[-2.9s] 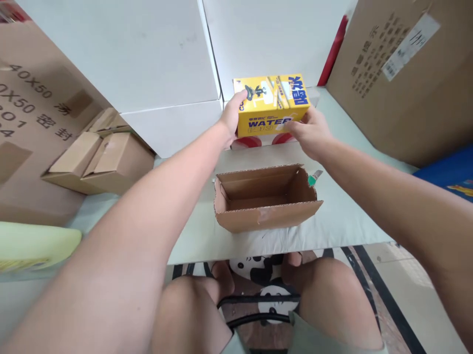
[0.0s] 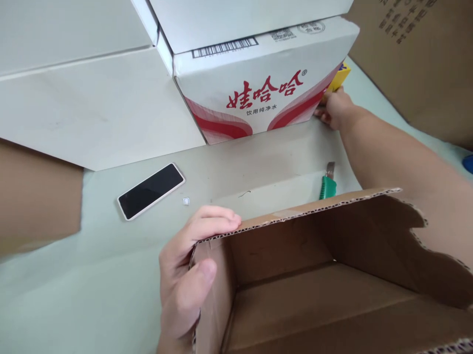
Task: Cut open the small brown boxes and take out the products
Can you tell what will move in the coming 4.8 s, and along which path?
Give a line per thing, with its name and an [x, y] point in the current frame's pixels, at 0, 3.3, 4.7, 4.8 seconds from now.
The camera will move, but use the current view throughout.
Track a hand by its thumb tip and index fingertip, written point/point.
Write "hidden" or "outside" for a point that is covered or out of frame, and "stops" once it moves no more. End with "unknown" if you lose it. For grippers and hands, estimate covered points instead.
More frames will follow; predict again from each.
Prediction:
small brown cardboard box: [325, 285] [355, 77] stops
small brown cardboard box: [37, 202] [37, 202] [262, 240] [267, 235]
right hand: [321, 97]/[321, 93] outside [316, 295]/[302, 259] [333, 264]/[323, 241]

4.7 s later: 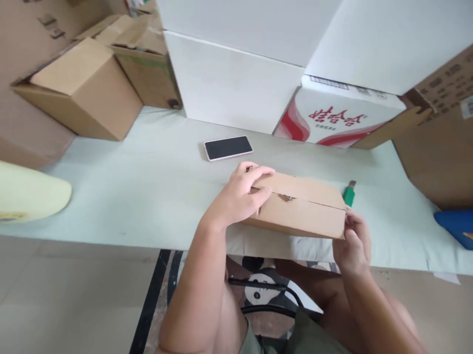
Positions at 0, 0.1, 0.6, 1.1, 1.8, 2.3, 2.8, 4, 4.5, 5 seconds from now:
small brown cardboard box: [297, 206] [305, 205] [347, 202] [354, 206] [362, 208] stops
green utility knife: [349, 194] [349, 194] [349, 194] [386, 200] [384, 207] [394, 208] [394, 204] [465, 217] [431, 215] [417, 207]
left hand: [267, 188]/[275, 176] [276, 186]/[282, 176] [311, 184]/[312, 176] [315, 189]/[316, 180] [332, 201]/[323, 183] [330, 199]/[324, 183] [333, 200]/[325, 185] [333, 201]/[324, 185] [330, 200]/[327, 183] [330, 201]/[330, 183]
right hand: [346, 227]/[338, 212] [356, 218]/[349, 209] [343, 204]/[342, 202] [388, 209]/[390, 195] [407, 207]/[392, 198] [411, 215]/[397, 196] [390, 211]/[392, 193] outside/[469, 217] outside/[462, 203] [429, 195]/[428, 193]

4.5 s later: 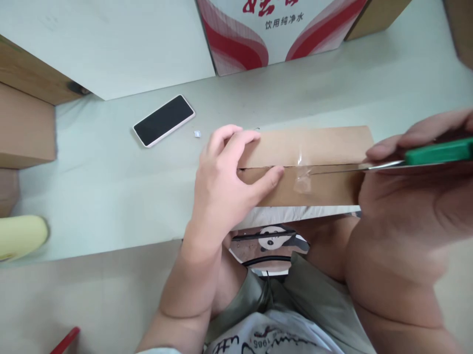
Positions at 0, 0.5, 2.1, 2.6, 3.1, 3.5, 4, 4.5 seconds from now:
green utility knife: [421, 157] [394, 150] hidden [430, 167] [436, 163] [427, 163] [448, 161] [454, 177]
left hand: [271, 166]/[262, 143] [272, 166]/[264, 142] [274, 166]/[266, 144] [274, 166]/[265, 141] [275, 165]/[266, 140] [271, 165]/[265, 141] [280, 163]/[262, 142] [253, 150]/[248, 168]
right hand: outside [407, 128]/[401, 126] unknown

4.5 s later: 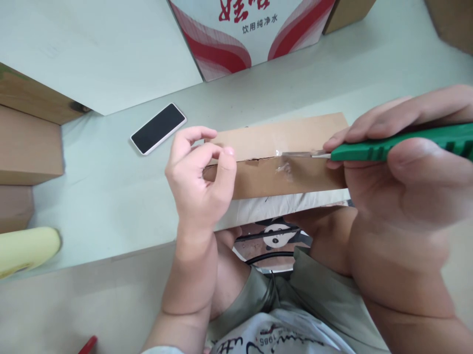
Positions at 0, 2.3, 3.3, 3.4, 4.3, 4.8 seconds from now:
small brown cardboard box: [275, 157] [287, 169] [292, 182] [288, 179] [307, 173] [300, 211]
left hand: [228, 146]/[229, 164] [226, 160]/[225, 181] [238, 237]/[245, 200] [229, 232]/[240, 194] [225, 167]/[213, 171] [244, 209]/[224, 213]

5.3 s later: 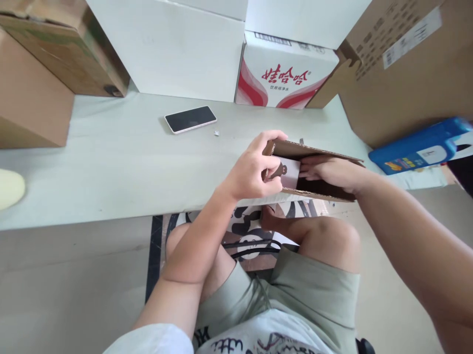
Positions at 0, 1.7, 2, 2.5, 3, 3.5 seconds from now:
small brown cardboard box: [314, 172] [296, 158] [299, 158] [299, 157] stops
pink product box: [287, 172] hidden [278, 164] [280, 169] [279, 171] [276, 172]
left hand: [273, 179]/[259, 181] [265, 157]/[248, 161] [271, 167]/[255, 172] [268, 171]/[260, 174] [266, 173]/[262, 174] [276, 173]/[264, 167]

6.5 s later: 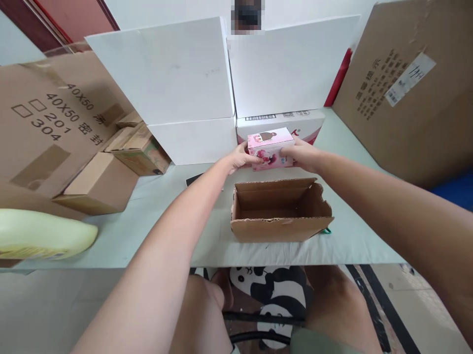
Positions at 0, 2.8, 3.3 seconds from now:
pink product box: [271, 148] [299, 145] [299, 145]
left hand: [266, 165]/[265, 145] [231, 190]/[239, 192] [229, 190]/[242, 192]

